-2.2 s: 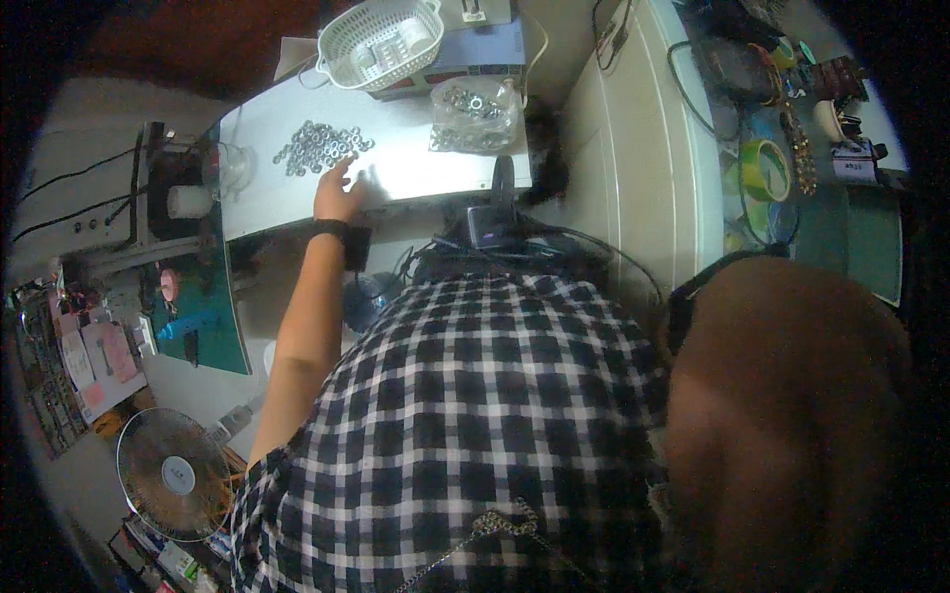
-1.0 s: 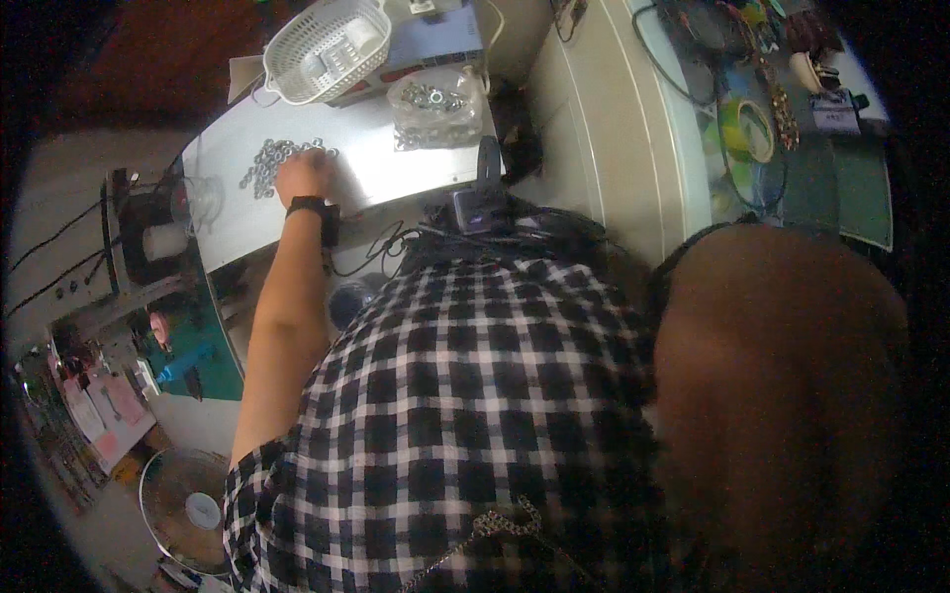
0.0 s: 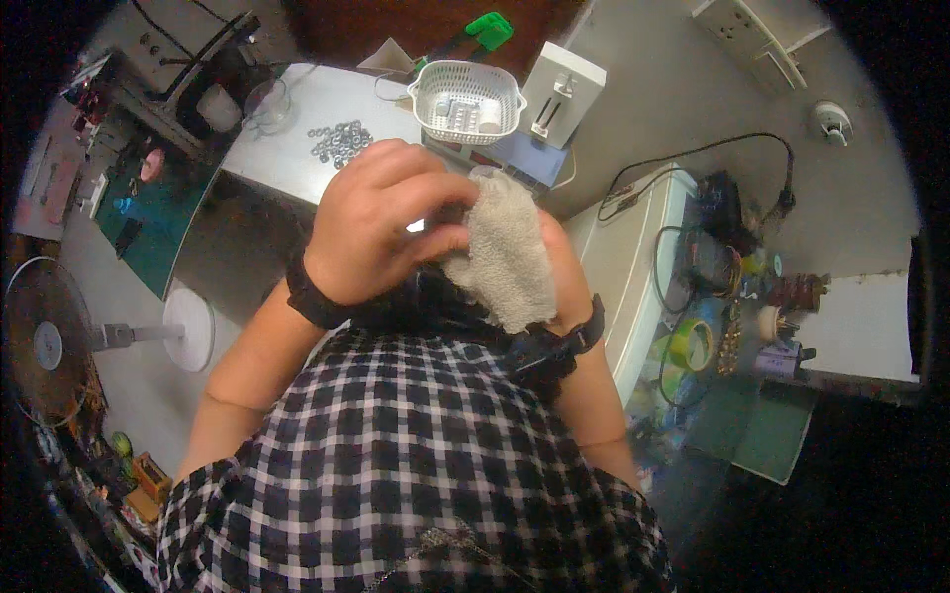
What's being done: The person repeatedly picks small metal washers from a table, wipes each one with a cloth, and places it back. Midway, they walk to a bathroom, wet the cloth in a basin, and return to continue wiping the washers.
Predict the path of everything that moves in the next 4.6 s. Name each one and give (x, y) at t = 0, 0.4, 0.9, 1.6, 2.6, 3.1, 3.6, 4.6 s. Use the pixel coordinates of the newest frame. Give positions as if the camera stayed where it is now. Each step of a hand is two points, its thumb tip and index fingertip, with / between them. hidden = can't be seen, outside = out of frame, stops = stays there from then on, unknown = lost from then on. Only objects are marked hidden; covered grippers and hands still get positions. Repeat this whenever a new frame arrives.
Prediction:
beige cloth: (505, 249) (515, 251) (515, 260) (578, 270) (582, 279) (578, 274) (541, 226) (483, 216)
small metal washer: (455, 187) (485, 226) (484, 225) (443, 211) hidden hidden hidden hidden
small metal washer: hidden hidden hidden hidden hidden hidden (396, 156) (441, 193)
left hand: (468, 234)/(469, 193) (476, 246)/(484, 204) (471, 237)/(480, 209) (437, 220)/(440, 205) (377, 185)/(393, 170) (384, 199)/(380, 195) (395, 164)/(401, 148) (434, 209)/(438, 176)
right hand: (505, 205)/(473, 186) (506, 224)/(480, 201) (497, 234)/(488, 201) (605, 255)/(586, 225) (599, 273)/(593, 243) (601, 267)/(592, 239) (556, 235)/(546, 205) (461, 200)/(461, 175)

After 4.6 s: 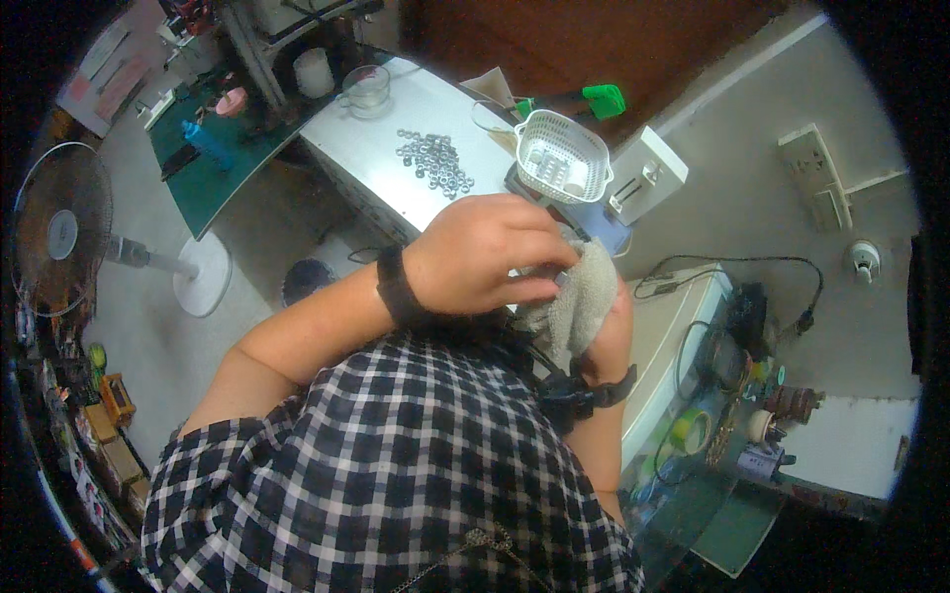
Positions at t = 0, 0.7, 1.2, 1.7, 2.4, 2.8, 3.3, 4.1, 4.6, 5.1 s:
beige cloth: (579, 299) (604, 319) (635, 351) (633, 348) (626, 350) (626, 348) (589, 299) (593, 332) stops
small metal washer: (563, 277) (583, 272) (559, 227) hidden hidden hidden hidden hidden hidden hidden
small metal washer: hidden hidden hidden hidden hidden (459, 206) (578, 257) (585, 313) (574, 310) (586, 313)
left hand: (551, 288)/(565, 263) (562, 283)/(576, 256) (555, 239)/(563, 218) (425, 213)/(432, 198) (443, 212)/(445, 208) (450, 220)/(466, 208) (564, 287)/(566, 270) (573, 329)/(589, 299) (569, 324)/(578, 295) (572, 329)/(591, 298)
right hand: (565, 281)/(568, 256) (625, 297)/(613, 272) (661, 340)/(648, 313) (668, 333)/(652, 312) (659, 343)/(641, 317) (651, 346)/(642, 316) (586, 290)/(584, 252) (585, 315)/(593, 273) (576, 315)/(576, 277) (577, 317)/(586, 275)

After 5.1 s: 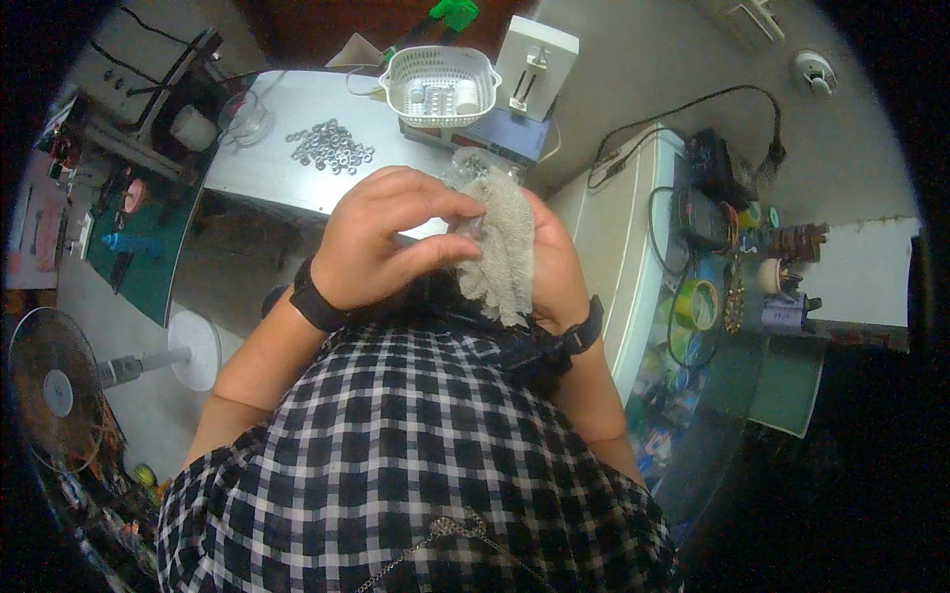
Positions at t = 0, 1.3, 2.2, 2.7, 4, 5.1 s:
beige cloth: (500, 246) (604, 271) (581, 246) (515, 287) (510, 261) (517, 290)
pile of metal washers: (330, 147) (330, 147) (332, 148) (321, 151) (346, 148) (367, 160)
small metal washer: (475, 228) (467, 162) hidden hidden hidden hidden
left hand: (468, 251)/(473, 211) (467, 173)/(466, 159) (331, 170)/(306, 140) (311, 167)/(292, 127) (380, 194)/(358, 152) (409, 182)/(372, 155)
right hand: (473, 236)/(472, 188) (638, 260)/(615, 229) (561, 239)/(564, 208) (508, 272)/(510, 250) (532, 228)/(504, 231) (528, 259)/(499, 261)

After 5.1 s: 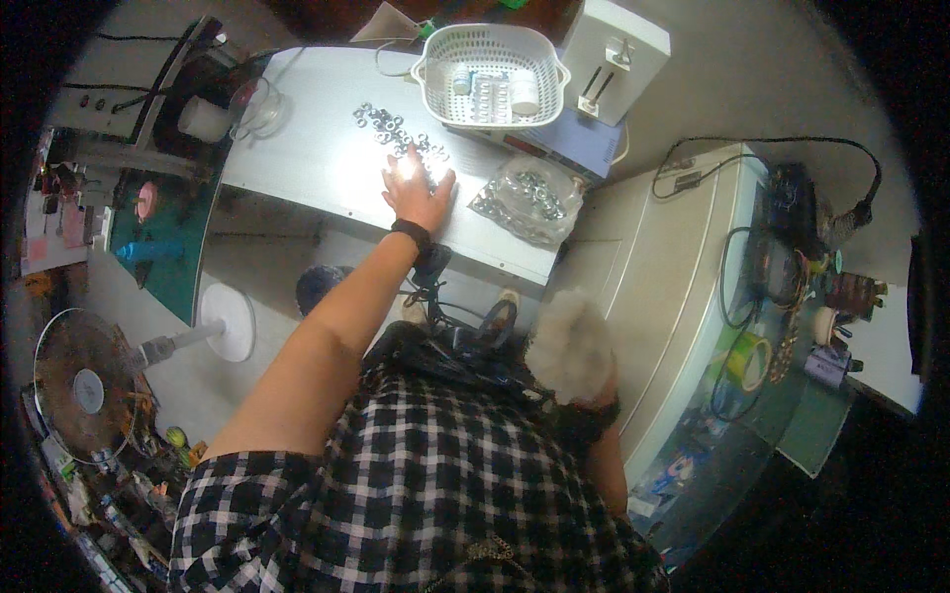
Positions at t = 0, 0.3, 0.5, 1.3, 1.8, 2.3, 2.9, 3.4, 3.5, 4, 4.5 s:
beige cloth: (570, 345) (560, 344) (553, 340) (556, 343) (563, 349) (568, 356) (572, 357) (563, 302) (531, 287) (511, 322) (559, 339)
pile of metal washers: (404, 151) (406, 160) (408, 158) (420, 171) (423, 173) (431, 182) (418, 177) stops
small metal washer: hidden hidden hidden hidden hidden (379, 127) (377, 143) (380, 188) (418, 229) (460, 348) (519, 354)
left hand: (453, 180)/(410, 146) (412, 192)/(393, 142) (356, 164)/(369, 119) (402, 126)/(394, 106) (414, 159)/(422, 133) (415, 176)/(420, 146) (371, 153)/(371, 150) (377, 199)/(380, 171) (407, 243)/(411, 208) (457, 338)/(471, 316) (496, 347)/(516, 310)
right hand: (586, 309)/(553, 311) (568, 304)/(551, 302) (556, 299)/(537, 303) (555, 308)/(540, 301) (574, 314)/(553, 306) (553, 332)/(551, 310) (581, 320)/(571, 302) (577, 285)/(549, 232) (557, 281)/(519, 221) (475, 315)/(465, 255) (556, 301)/(535, 254)

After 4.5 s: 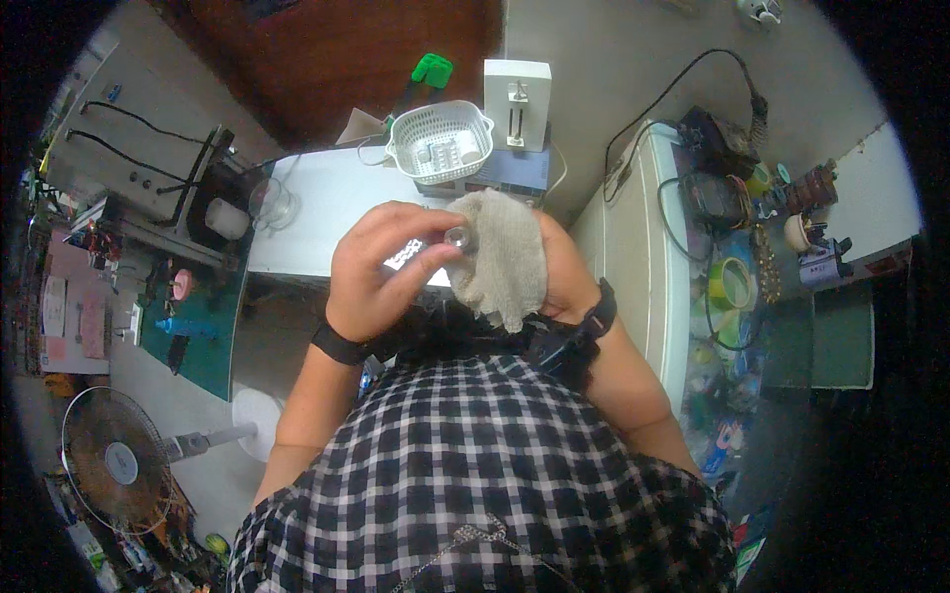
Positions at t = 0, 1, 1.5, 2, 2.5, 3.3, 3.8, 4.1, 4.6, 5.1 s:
beige cloth: (502, 256) (639, 243) (637, 229) (624, 236) (608, 253) (449, 287) (303, 348) (233, 402) (243, 428) (295, 424)
small metal washer: (459, 239) (481, 215) hidden hidden hidden hidden hidden hidden hidden hidden
left hand: (454, 256)/(455, 224) (477, 225)/(476, 210) (496, 241)/(498, 222) (456, 242)/(464, 215) (399, 277)/(397, 270) (399, 485)/(398, 489) (387, 502)/(392, 510) (320, 509)/(325, 514) (312, 546)/(313, 549) (244, 537)/(246, 544)
right hand: (486, 226)/(467, 207) (663, 207)/(637, 197) (665, 206)/(637, 191) (644, 211)/(616, 196) (626, 241)/(603, 235) (443, 262)/(427, 271) (284, 317)/(277, 333) (223, 385)/(219, 402) (242, 431)/(246, 430) (302, 435)/(303, 429)

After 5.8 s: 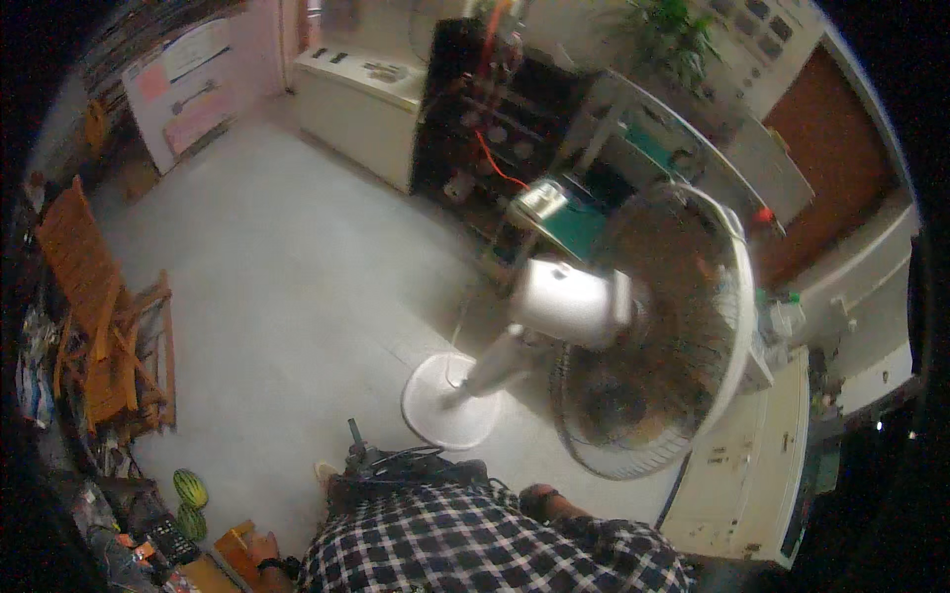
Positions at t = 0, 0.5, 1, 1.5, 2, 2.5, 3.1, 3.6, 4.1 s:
beige cloth: hidden hidden (306, 285) (290, 218) (282, 177) (251, 137) (263, 106) (272, 90) (287, 64)
left hand: (270, 531)/(264, 539) (197, 413)/(187, 421) (163, 395)/(155, 397) (142, 279)/(138, 279) (157, 197)/(154, 199) (154, 172)/(157, 171) (190, 121)/(191, 121) (196, 108)/(194, 112) (252, 70)/(255, 72)
right hand: (526, 510)/(526, 506) (406, 428)/(405, 423) (310, 291)/(311, 289) (267, 255)/(271, 260) (276, 180)/(279, 181) (248, 137)/(251, 140) (258, 107)/(260, 109) (266, 91)/(271, 93) (286, 61)/(291, 66)

